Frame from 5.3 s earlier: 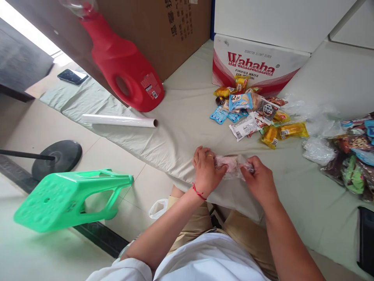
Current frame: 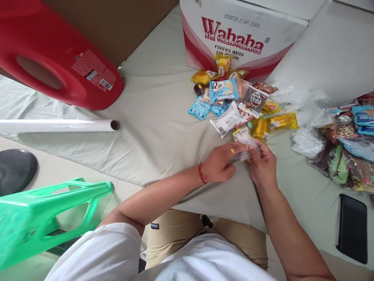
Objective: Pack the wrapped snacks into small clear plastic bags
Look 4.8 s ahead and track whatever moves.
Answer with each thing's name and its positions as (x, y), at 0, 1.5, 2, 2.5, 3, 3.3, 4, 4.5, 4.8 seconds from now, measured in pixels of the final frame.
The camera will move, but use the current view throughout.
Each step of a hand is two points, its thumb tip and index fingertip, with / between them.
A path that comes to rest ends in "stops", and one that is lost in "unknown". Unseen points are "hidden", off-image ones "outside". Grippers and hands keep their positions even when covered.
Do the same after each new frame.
yellow and black snack in clear wrap: (245, 140) (373, 150) hidden hidden hidden hidden hidden hidden hidden
blue biscuit packet: (358, 149) hidden hidden hidden (362, 144) (356, 145) outside (344, 149) hidden
left hand: (237, 169)/(254, 156) (238, 143)/(239, 137) (238, 147)/(239, 143) (232, 143)/(238, 143) (228, 138)/(234, 135) (230, 141)/(235, 137) (233, 145)/(236, 140) stops
right hand: (249, 146)/(247, 138) (362, 157)/outside (320, 145)/(324, 143) (339, 139)/(335, 135) outside (334, 154)/(347, 147) outside (369, 138)/(363, 135) (322, 152)/(319, 140)

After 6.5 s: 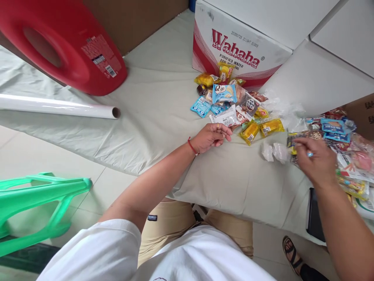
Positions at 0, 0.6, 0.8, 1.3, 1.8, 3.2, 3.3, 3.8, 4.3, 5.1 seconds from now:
clear plastic film sheet: (282, 153) (237, 138) (235, 137) (235, 133) (236, 141) (236, 144) (237, 142) (234, 154) (232, 145) (238, 140)
left hand: (227, 138)/(231, 134) (240, 143)/(232, 138) (237, 136)/(229, 137) (230, 124)/(222, 128) (227, 119)/(225, 127) (232, 127)/(223, 134) (231, 125)/(221, 132) (236, 134)/(224, 142) (229, 120)/(222, 132) (223, 124)/(220, 132)
right hand: (298, 142)/(294, 140) (234, 145)/(235, 145) (237, 143)/(239, 143) (235, 145)/(241, 137) (252, 143)/(250, 147) (254, 141)/(253, 146) (254, 140)/(253, 144) (246, 144)/(244, 142) (240, 149)/(246, 137) (249, 144)/(251, 135)

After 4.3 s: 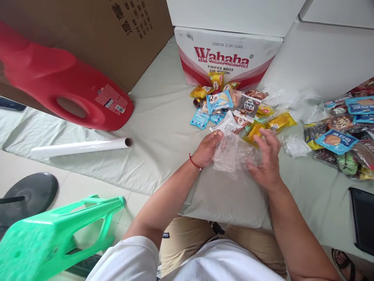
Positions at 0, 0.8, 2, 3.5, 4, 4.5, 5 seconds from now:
clear plastic film sheet: (234, 154) (239, 147) (233, 151) (225, 143) (227, 155) (234, 180) (237, 204)
left hand: (225, 130)/(222, 141) (222, 133)/(221, 141) (223, 134)/(221, 141) (193, 119)/(190, 126) (204, 154)/(202, 153) (217, 172)/(212, 175) (217, 196)/(210, 186)
right hand: (245, 155)/(248, 142) (255, 148)/(256, 139) (250, 151)/(248, 148) (264, 147)/(265, 145) (252, 157)/(248, 158) (274, 191)/(270, 188) (243, 183)/(241, 183)

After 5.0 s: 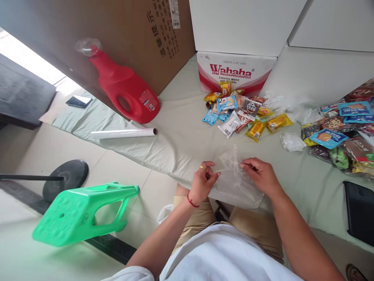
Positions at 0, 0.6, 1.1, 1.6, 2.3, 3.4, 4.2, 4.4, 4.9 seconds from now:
clear plastic film sheet: (235, 176) (245, 176) (251, 182) (245, 181) (232, 175) (227, 173) stops
white snack packet: (230, 124) (230, 124) (230, 124) (230, 124) (230, 124) (253, 152) (228, 160) (228, 160) (229, 164)
left hand: (220, 173)/(215, 167) (210, 176)/(215, 175) (223, 180)/(228, 169) (222, 181)/(228, 169) (224, 156)/(226, 146) (234, 146)/(242, 141) (205, 157)/(211, 148) (200, 155)/(206, 152) (208, 165)/(209, 153)
right hand: (241, 164)/(240, 166) (265, 164)/(272, 153) (294, 170)/(293, 169) (234, 144)/(235, 148) (248, 166)/(247, 154) (251, 160)/(247, 140) (251, 186)/(245, 171) (256, 184)/(249, 172) (233, 171)/(226, 157)

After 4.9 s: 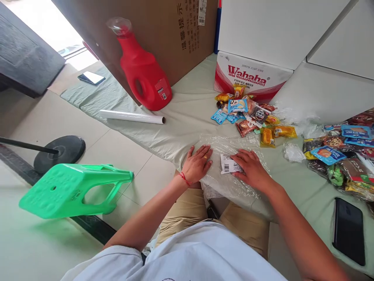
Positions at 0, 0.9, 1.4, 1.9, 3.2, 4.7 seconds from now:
clear plastic film sheet: (231, 168) (232, 156) (228, 156) (233, 155) (230, 167) (240, 164)
white snack packet: (231, 163) (234, 165) (236, 165) (239, 165) (233, 165) (238, 164)
left hand: (210, 161)/(213, 150) (206, 170)/(208, 175) (220, 187)/(220, 176) (229, 177)/(236, 165) (208, 172)/(213, 175) (227, 170)/(232, 164)
right hand: (233, 171)/(229, 156) (261, 168)/(257, 168) (252, 152)/(250, 153) (263, 161)/(259, 156) (245, 178)/(232, 174) (250, 152)/(252, 155)

